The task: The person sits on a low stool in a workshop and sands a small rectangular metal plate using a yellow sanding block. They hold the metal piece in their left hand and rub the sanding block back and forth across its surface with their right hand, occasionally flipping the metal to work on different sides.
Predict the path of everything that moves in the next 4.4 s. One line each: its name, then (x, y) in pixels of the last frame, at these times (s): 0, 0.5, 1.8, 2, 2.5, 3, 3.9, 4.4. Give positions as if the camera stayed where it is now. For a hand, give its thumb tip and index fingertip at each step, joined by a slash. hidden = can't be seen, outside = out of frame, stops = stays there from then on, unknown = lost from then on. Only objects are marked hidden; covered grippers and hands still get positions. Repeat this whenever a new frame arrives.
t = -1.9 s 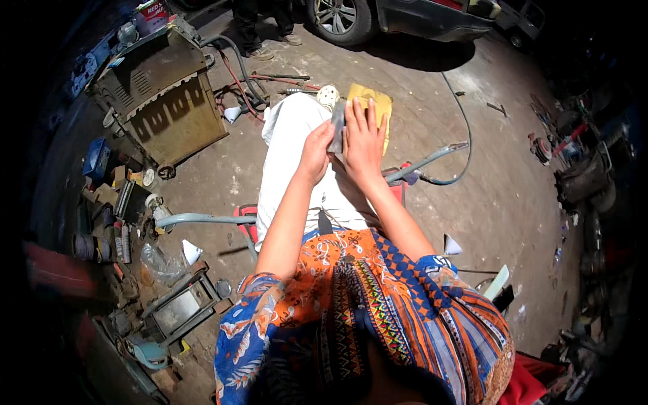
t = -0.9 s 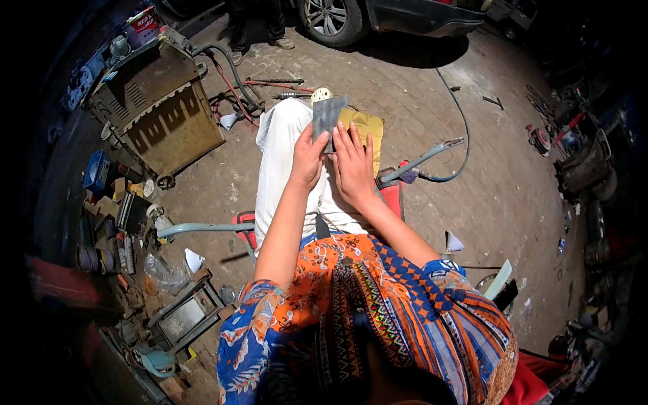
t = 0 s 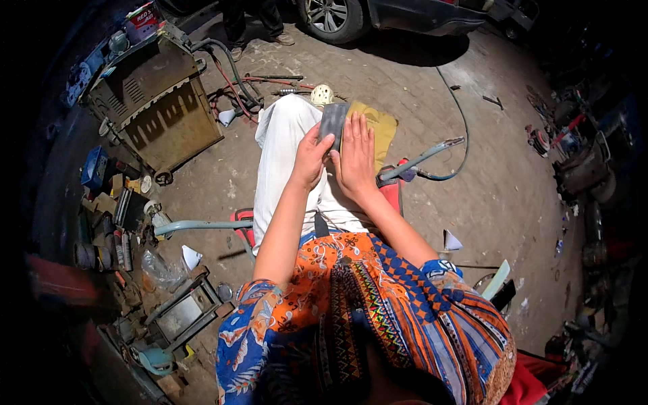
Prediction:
gray rectangular metal plate: (334, 127) (332, 125) (335, 125) (336, 126) (337, 126) (336, 123) (343, 131) (357, 148)
yellow-backed sandpaper: (373, 133) (371, 127) (376, 119) (373, 124) (373, 116) (373, 124) (385, 125) (408, 127)
left hand: (332, 134)/(332, 119) (330, 136)/(332, 120) (332, 136)/(333, 120) (332, 137)/(334, 122) (331, 134)/(332, 119) (329, 130)/(333, 119) (332, 133)/(333, 121) (349, 146)/(348, 130)
right hand: (334, 150)/(350, 118) (331, 140)/(350, 110) (339, 133)/(356, 103) (339, 137)/(358, 107) (346, 135)/(360, 106) (335, 142)/(348, 111) (352, 138)/(364, 109) (383, 145)/(400, 120)

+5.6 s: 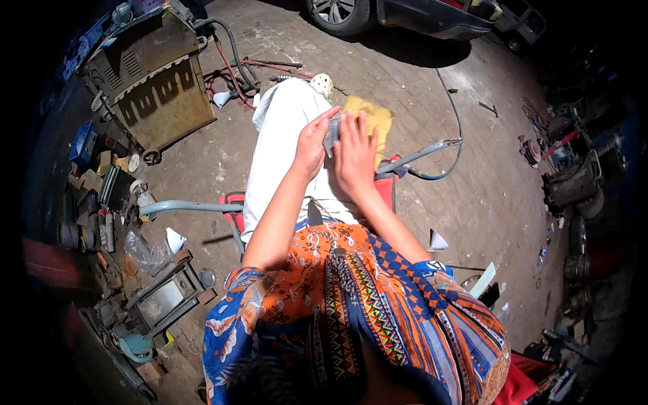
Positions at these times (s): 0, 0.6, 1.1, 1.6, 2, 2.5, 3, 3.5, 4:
gray rectangular metal plate: (333, 136) (337, 137) (346, 135) (351, 149) (348, 137) (353, 153) (362, 149) (358, 153) (324, 126)
yellow-backed sandpaper: (369, 129) (374, 125) (379, 134) (380, 149) (380, 139) (399, 131) (398, 134) (402, 134) hidden
left hand: (325, 118)/(336, 111) (326, 119)/(337, 111) (321, 115)/(335, 113) (334, 127)/(343, 132) (328, 134)/(344, 131) (347, 137)/(352, 127) (348, 146)/(332, 111) (338, 134)/(349, 131) (312, 118)/(332, 115)
right hand: (335, 145)/(343, 117) (346, 136)/(357, 112) (379, 139)/(382, 124) (401, 141)/(383, 130) (406, 138)/(386, 123) (433, 140)/(411, 119) (424, 141)/(405, 123) (424, 139)/(415, 122) unknown

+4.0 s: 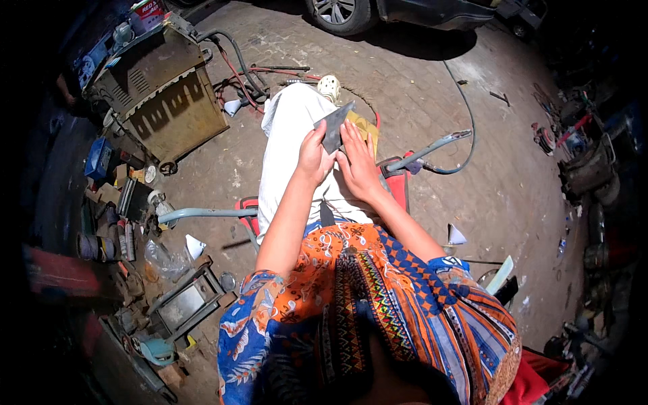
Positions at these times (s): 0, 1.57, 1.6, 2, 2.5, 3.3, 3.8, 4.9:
gray rectangular metal plate: (333, 127) (333, 122) (333, 120) (335, 117) (338, 116) (340, 115) (339, 116) (344, 117)
yellow-backed sandpaper: hidden (360, 130) (361, 130) (356, 130) (349, 141) (346, 141) (348, 136) (354, 140)

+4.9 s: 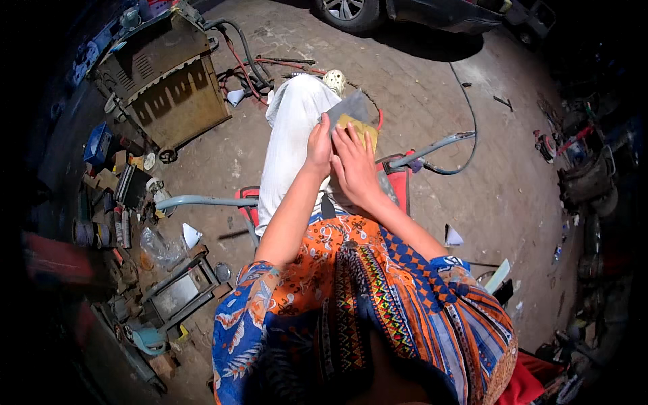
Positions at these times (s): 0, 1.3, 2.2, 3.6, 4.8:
yellow-backed sandpaper: (357, 135) (359, 130) (360, 130) (361, 133) (380, 123)
right hand: (336, 155)/(339, 131) (343, 148)/(345, 127) (343, 148)/(345, 128) (334, 155)/(338, 130) (366, 136)/(371, 117)

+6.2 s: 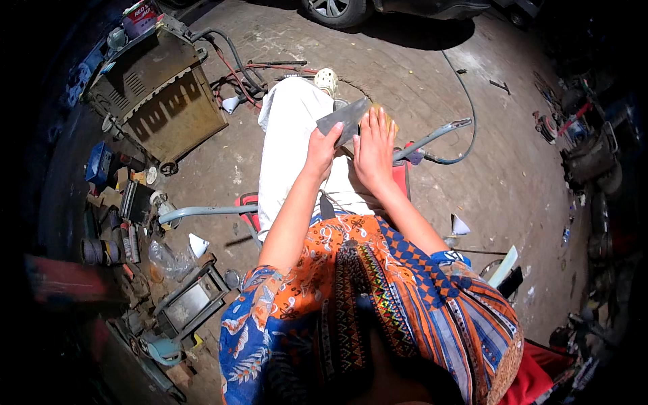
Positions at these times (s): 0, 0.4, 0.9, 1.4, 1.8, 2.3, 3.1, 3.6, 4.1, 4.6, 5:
gray rectangular metal plate: (344, 120) (347, 123) (361, 142) (364, 136) (345, 129) (326, 113) stops
yellow-backed sandpaper: (379, 122) (386, 124) (389, 127) (382, 118) (383, 128) (361, 115) (366, 128) (364, 124) (366, 119) stops
left hand: (339, 124)/(344, 120) (344, 126)/(347, 121) (352, 137)/(353, 131) (350, 138)/(356, 127) (349, 130)/(356, 127) (328, 114)/(333, 110) (331, 117)/(331, 109) (331, 115)/(337, 113) (334, 115)/(339, 112) stops
right hand: (355, 139)/(367, 116) (364, 133)/(375, 112) (398, 127)/(393, 118) (398, 127)/(392, 128) (394, 127)/(388, 121) (352, 141)/(357, 113) (340, 145)/(342, 118) (339, 145)/(343, 118) (343, 139)/(347, 115) stops

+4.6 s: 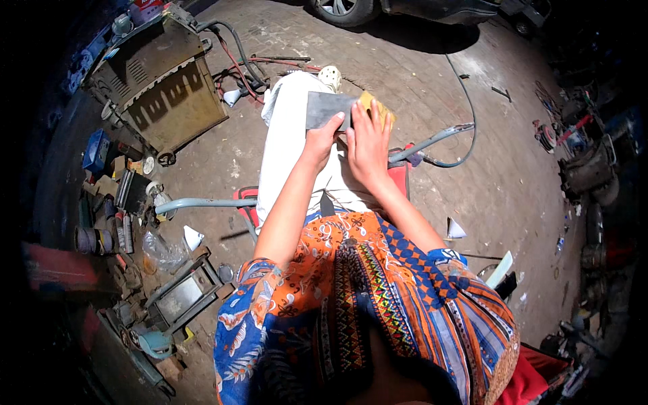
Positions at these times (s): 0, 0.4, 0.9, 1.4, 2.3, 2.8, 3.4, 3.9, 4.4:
gray rectangular metal plate: (332, 110) (332, 109) (336, 113) (336, 113) (345, 121) (343, 127) (347, 119) (354, 130) (351, 126)
yellow-backed sandpaper: (376, 113) (373, 115) (378, 106) (376, 105) hidden hidden (380, 117) (392, 126) (386, 134)
left hand: (341, 115)/(342, 109) (341, 115)/(341, 107) (343, 115)/(344, 110) (341, 116)/(344, 113) (350, 126)/(352, 120) (345, 130)/(347, 118) (348, 121)/(349, 112) (355, 128)/(359, 126) (353, 128)/(356, 124)
right hand: (350, 131)/(355, 108) (348, 134)/(354, 110) (364, 120)/(370, 99) (371, 129)/(376, 107) (390, 127)/(398, 105) (380, 131)/(383, 111) (370, 140)/(373, 115) (363, 135)/(369, 112) (360, 146)/(364, 124)

